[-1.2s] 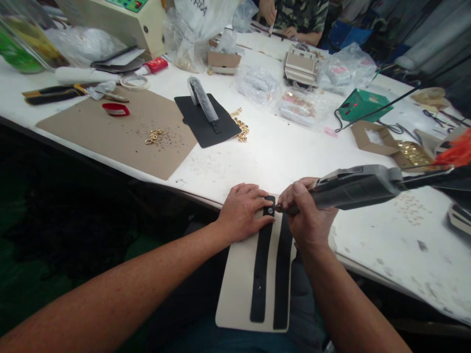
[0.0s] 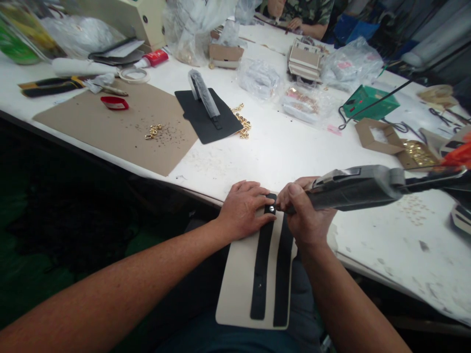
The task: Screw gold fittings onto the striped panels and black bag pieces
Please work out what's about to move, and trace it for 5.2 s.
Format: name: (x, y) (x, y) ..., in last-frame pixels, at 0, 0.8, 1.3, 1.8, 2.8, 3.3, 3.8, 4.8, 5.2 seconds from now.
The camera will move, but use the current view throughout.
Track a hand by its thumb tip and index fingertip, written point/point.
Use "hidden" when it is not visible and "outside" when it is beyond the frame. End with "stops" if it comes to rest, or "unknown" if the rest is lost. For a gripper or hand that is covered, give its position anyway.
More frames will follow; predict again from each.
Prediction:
beige and black striped panel with wrapped handle: (257, 265) (255, 266) (258, 267) (260, 261) (211, 279) (208, 251) (207, 236) (260, 267) (271, 268)
grey electric screwdriver: (344, 190) (329, 179) (334, 176) (375, 251) hidden hidden hidden (391, 270) (391, 270)
small gold fitting: hidden hidden hidden hidden hidden hidden hidden (278, 267) (287, 272)
left hand: (274, 217)/(274, 206) (274, 216)/(273, 205) (274, 217)/(274, 204) (274, 217)/(275, 203) (141, 272)/(207, 235) unknown
right hand: (289, 184)/(292, 197) (279, 186)/(285, 197) (291, 177)/(291, 182) (361, 257)/(362, 244) (232, 251)/(229, 235) (150, 132)/(148, 129) (150, 129)/(153, 130) (282, 276)/(279, 279) (288, 280)/(283, 278)

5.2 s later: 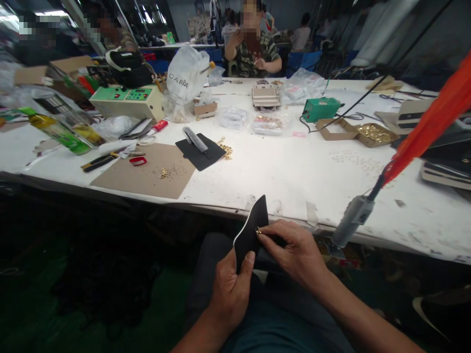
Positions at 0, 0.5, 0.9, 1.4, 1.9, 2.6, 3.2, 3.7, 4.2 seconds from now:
beige and black striped panel with wrapped handle: (251, 233) (246, 249) (239, 253) (252, 258) (262, 252) (266, 245) (256, 227) (259, 233) (262, 239)
small gold fitting: (259, 231) (250, 233) (243, 235) (251, 249) hidden hidden hidden hidden hidden
left hand: (251, 252)/(254, 238) (258, 274)/(247, 237) unknown
right hand: (261, 236)/(257, 235) (260, 244)/(252, 236) (248, 290)/(245, 237) (269, 270)/(255, 250) (270, 252)/(267, 259) (263, 206)/(265, 214) unknown

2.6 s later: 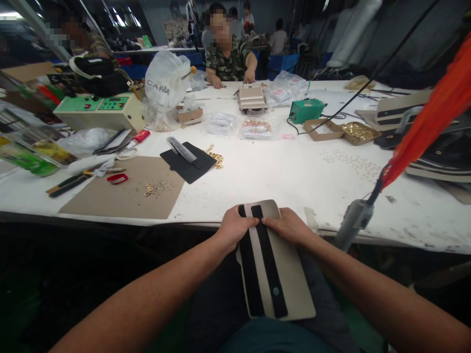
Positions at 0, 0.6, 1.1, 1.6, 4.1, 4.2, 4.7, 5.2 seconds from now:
beige and black striped panel with wrapped handle: (272, 263) (259, 244) (263, 250) (266, 255) (263, 274) (269, 270) (264, 265) (262, 264)
left hand: (259, 221)/(257, 213) (262, 235)/(250, 203) (269, 237)/(268, 221) (261, 221)/(261, 213) (266, 232)/(262, 221) (264, 226)/(262, 215) stops

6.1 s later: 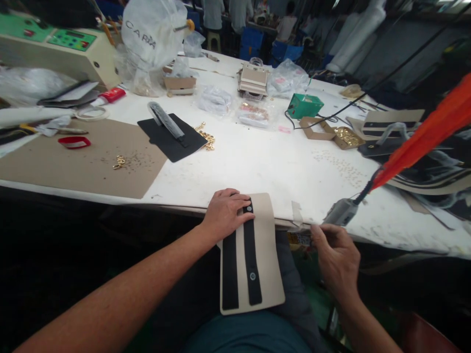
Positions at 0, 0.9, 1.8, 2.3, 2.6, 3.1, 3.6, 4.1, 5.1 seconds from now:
beige and black striped panel with wrapped handle: (250, 255) (250, 255) (249, 255) (248, 253) (248, 253) (247, 254) (248, 258) (251, 256) (275, 236)
grey electric screwdriver: (339, 215) (302, 172) (284, 175) (288, 172) (287, 174) (278, 174) (271, 174) (314, 208) (339, 227)
left hand: (254, 216)/(252, 206) (254, 216)/(252, 206) (252, 216)/(252, 207) (253, 216)/(252, 207) (253, 216)/(252, 208) (254, 216)/(251, 207) (252, 216)/(251, 206) (252, 217)/(252, 206) (226, 197)/(259, 212)
right hand: (313, 225)/(317, 229) (264, 174)/(273, 182) (248, 183)/(254, 195) (253, 183)/(261, 189) (251, 184)/(259, 189) (244, 188)/(254, 194) (241, 185)/(248, 194) (299, 214)/(302, 210) (312, 197)/(293, 198)

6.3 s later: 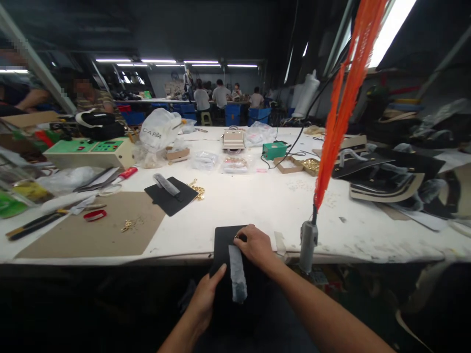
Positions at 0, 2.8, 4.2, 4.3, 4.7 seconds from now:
second beige and black striped panel with wrapped handle: (170, 194) (170, 194) (138, 279) (155, 289) (163, 291)
left hand: (230, 265)/(233, 266) (223, 247)/(228, 243) (114, 276)/(131, 270) (120, 285)/(134, 280) (127, 296)/(140, 293)
right hand: (238, 239)/(238, 239) (309, 228)/(311, 224) (122, 259)/(132, 267) (119, 245)/(124, 248) (124, 238)/(125, 240)

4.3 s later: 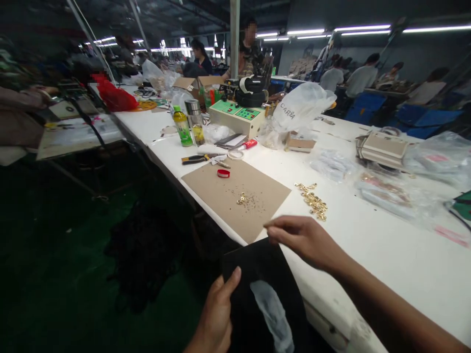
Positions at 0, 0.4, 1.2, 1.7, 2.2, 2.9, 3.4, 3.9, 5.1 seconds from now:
second beige and black striped panel with wrapped handle: (265, 299) (269, 305) outside outside outside outside outside hidden hidden
small gold fitting: hidden hidden (332, 256) outside outside outside outside hidden hidden
left hand: (242, 267)/(245, 264) (240, 280)/(244, 277) (274, 319)/(273, 300) outside/(340, 352) outside outside outside unknown
right hand: (264, 233)/(259, 234) (240, 204)/(238, 205) (330, 262)/(326, 254) outside outside outside outside unknown

